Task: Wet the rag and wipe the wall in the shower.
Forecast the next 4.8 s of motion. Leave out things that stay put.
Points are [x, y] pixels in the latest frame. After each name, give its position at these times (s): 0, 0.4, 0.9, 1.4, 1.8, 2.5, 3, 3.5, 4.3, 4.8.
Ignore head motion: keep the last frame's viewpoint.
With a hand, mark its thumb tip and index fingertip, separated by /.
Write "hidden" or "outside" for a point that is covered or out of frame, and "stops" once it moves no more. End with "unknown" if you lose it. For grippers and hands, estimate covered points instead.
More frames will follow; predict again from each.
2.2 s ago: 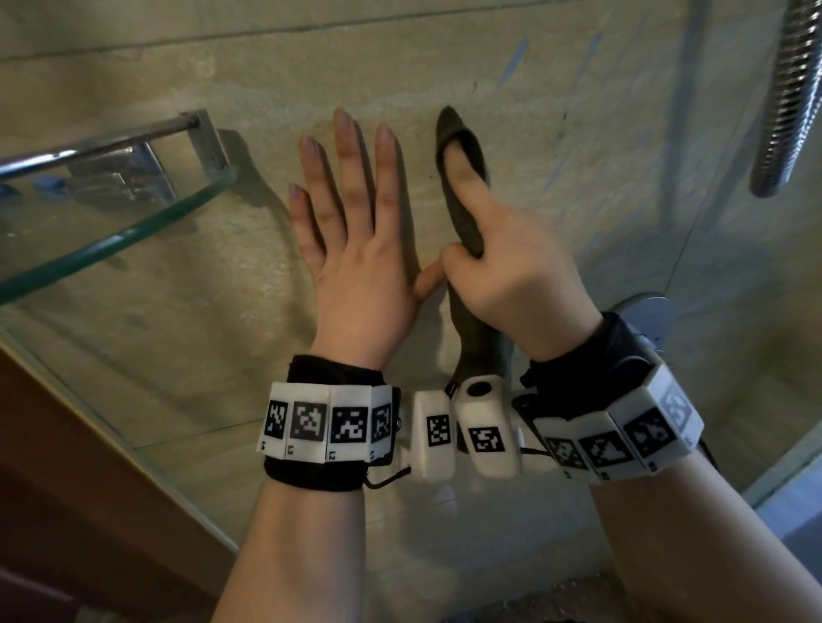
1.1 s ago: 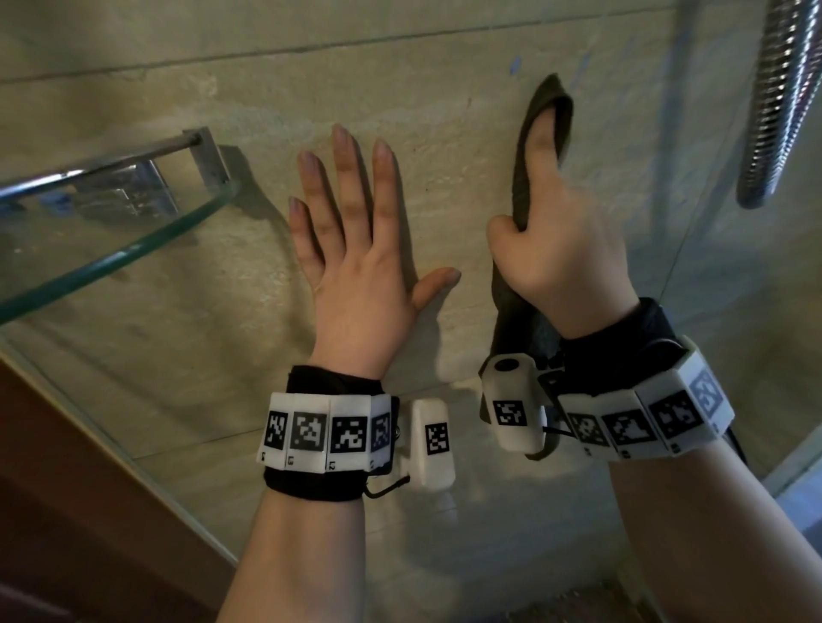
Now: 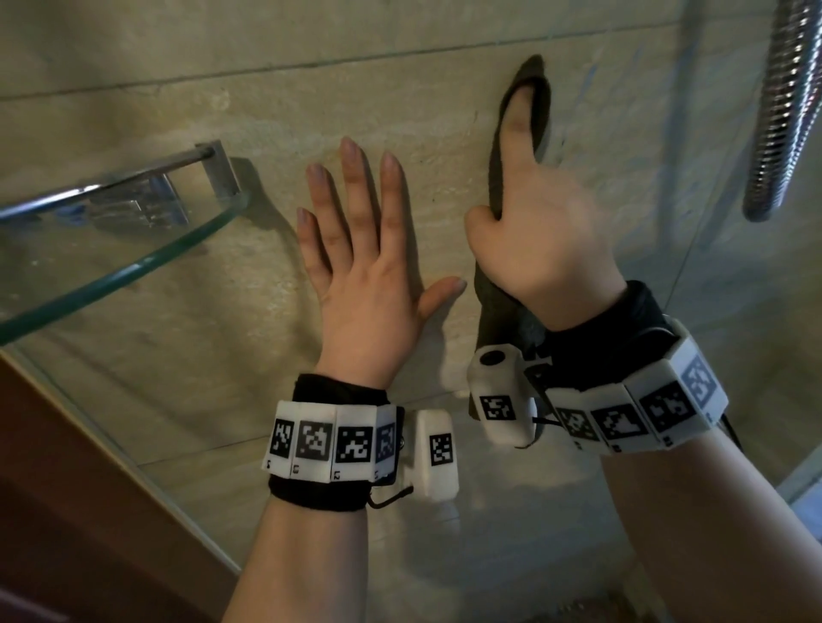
dark green rag: [497, 199] [492, 192] [466, 204] [487, 254] [498, 360] [484, 443] [496, 423] [477, 430] [480, 420] [499, 414]
left hand: [465, 273]/[372, 165] [465, 273]/[372, 165] [461, 273]/[372, 165] [457, 274]/[372, 162] [428, 302]/[388, 211] [447, 358]/[403, 283] [454, 358]/[403, 288] [457, 351]/[403, 287] [447, 343]/[402, 285] [447, 344]/[402, 286]
right hand: [484, 203]/[529, 75] [481, 200]/[517, 67] [458, 210]/[485, 78] [471, 257]/[526, 150] [476, 367]/[480, 286] [473, 452]/[477, 385] [483, 426]/[497, 366] [465, 436]/[475, 371] [470, 421]/[467, 360] [487, 416]/[518, 353]

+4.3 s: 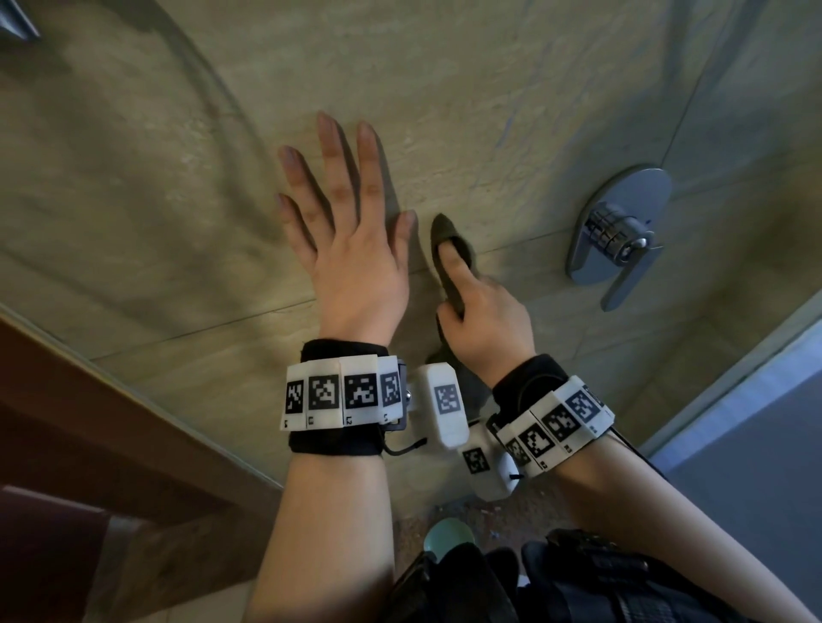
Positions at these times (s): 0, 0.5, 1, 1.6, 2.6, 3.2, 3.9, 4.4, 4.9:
dark green rag: [453, 298] [474, 292] [491, 288] [498, 284] [489, 300] [510, 294] [522, 281] [515, 274] [521, 272]
left hand: [411, 208]/[352, 133] [412, 210]/[353, 135] [415, 210]/[352, 134] [418, 212]/[352, 134] [419, 209]/[353, 135] [419, 210]/[352, 133] [421, 208]/[354, 134] [420, 214]/[358, 126] [446, 154]/[333, 76]
right hand: [443, 300]/[439, 235] [461, 295]/[495, 226] [480, 295]/[503, 226] [489, 292]/[510, 225] [477, 300]/[511, 239] [498, 296]/[543, 236] [510, 285]/[562, 221] [502, 276]/[543, 207] [510, 270]/[567, 209]

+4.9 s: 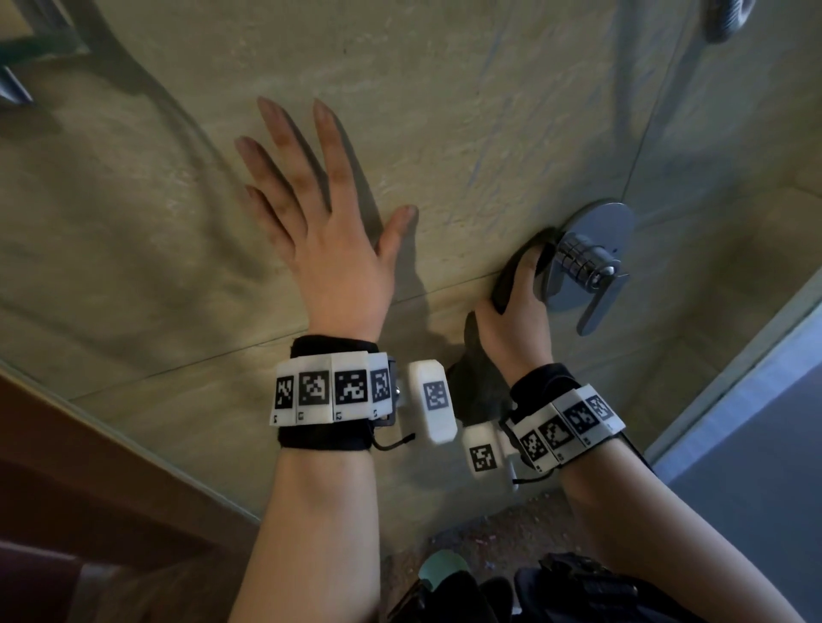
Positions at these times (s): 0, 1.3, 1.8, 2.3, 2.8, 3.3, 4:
dark green rag: [498, 301] [477, 310] [434, 314] [443, 311] [464, 293] [443, 291] [445, 306]
right hand: [487, 299]/[538, 240] [461, 310]/[481, 241] [420, 317]/[421, 254] [430, 312]/[450, 241] [457, 298]/[460, 224] [432, 295]/[431, 217] [432, 307]/[434, 240]

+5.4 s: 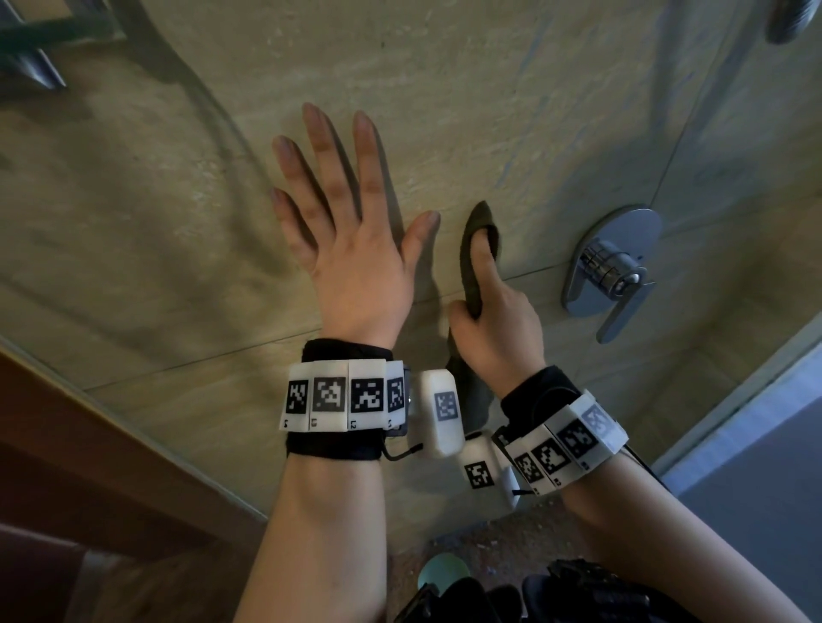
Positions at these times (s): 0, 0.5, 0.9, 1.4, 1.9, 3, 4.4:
dark green rag: [471, 298] [467, 312] [495, 308] [487, 304] [491, 303] [510, 310] [514, 306]
left hand: [440, 205]/[349, 132] [441, 205]/[348, 135] [442, 207]/[348, 134] [445, 206]/[349, 134] [444, 206]/[347, 133] [460, 216]/[352, 140] [493, 194]/[361, 110]
right hand: [458, 304]/[479, 223] [450, 314]/[473, 238] [479, 314]/[506, 242] [476, 310]/[492, 234] [474, 304]/[516, 229] [494, 310]/[538, 245] [499, 308]/[509, 238]

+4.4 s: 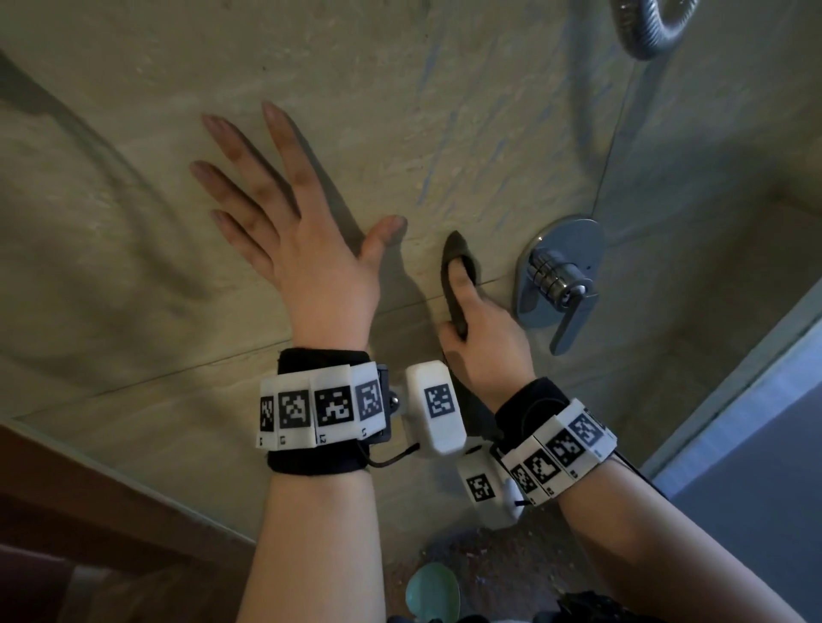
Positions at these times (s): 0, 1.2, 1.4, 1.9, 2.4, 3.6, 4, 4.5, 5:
dark green rag: [457, 321] [468, 310] [477, 305] [489, 290] [468, 309] [463, 295] [485, 285] [478, 276] [477, 273]
left hand: [413, 212]/[265, 133] [422, 205]/[266, 132] [438, 194]/[270, 134] [438, 199]/[272, 135] [391, 155]/[252, 105] [393, 176]/[267, 121] stops
right hand: [443, 323]/[450, 252] [450, 313]/[493, 237] [461, 310]/[481, 233] [475, 292]/[542, 220] [453, 307]/[499, 233] [445, 297]/[493, 212] [472, 286]/[503, 202] [464, 280]/[491, 188] [464, 276]/[502, 186]

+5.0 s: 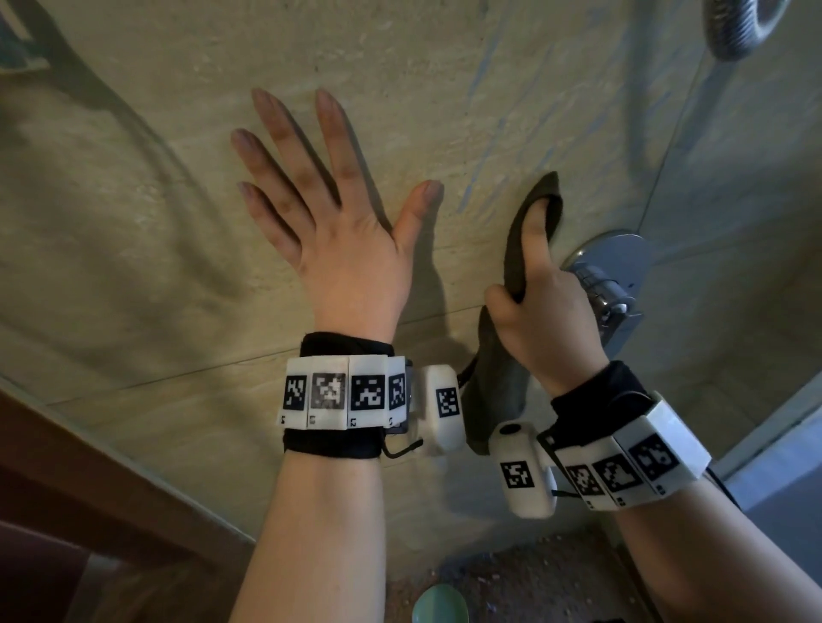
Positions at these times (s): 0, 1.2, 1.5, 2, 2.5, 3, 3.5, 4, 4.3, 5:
dark green rag: [514, 285] [480, 308] [490, 313] [491, 295] [485, 290] [483, 278] [476, 287] [499, 293] [468, 296] [459, 284]
left hand: [436, 181]/[315, 120] [428, 185]/[317, 123] [427, 184]/[317, 124] [422, 187]/[319, 124] [422, 185]/[320, 124] [423, 186]/[321, 126] [421, 185]/[319, 125] [421, 188]/[319, 125] [402, 192]/[322, 126] [365, 156]/[274, 101]
right hand: [500, 287]/[545, 196] [464, 313]/[481, 221] [474, 316]/[501, 223] [478, 296]/[491, 203] [472, 292]/[486, 198] [466, 280]/[497, 182] [460, 287]/[511, 190] [485, 289]/[559, 212] [456, 302]/[471, 214] [448, 288]/[488, 191]

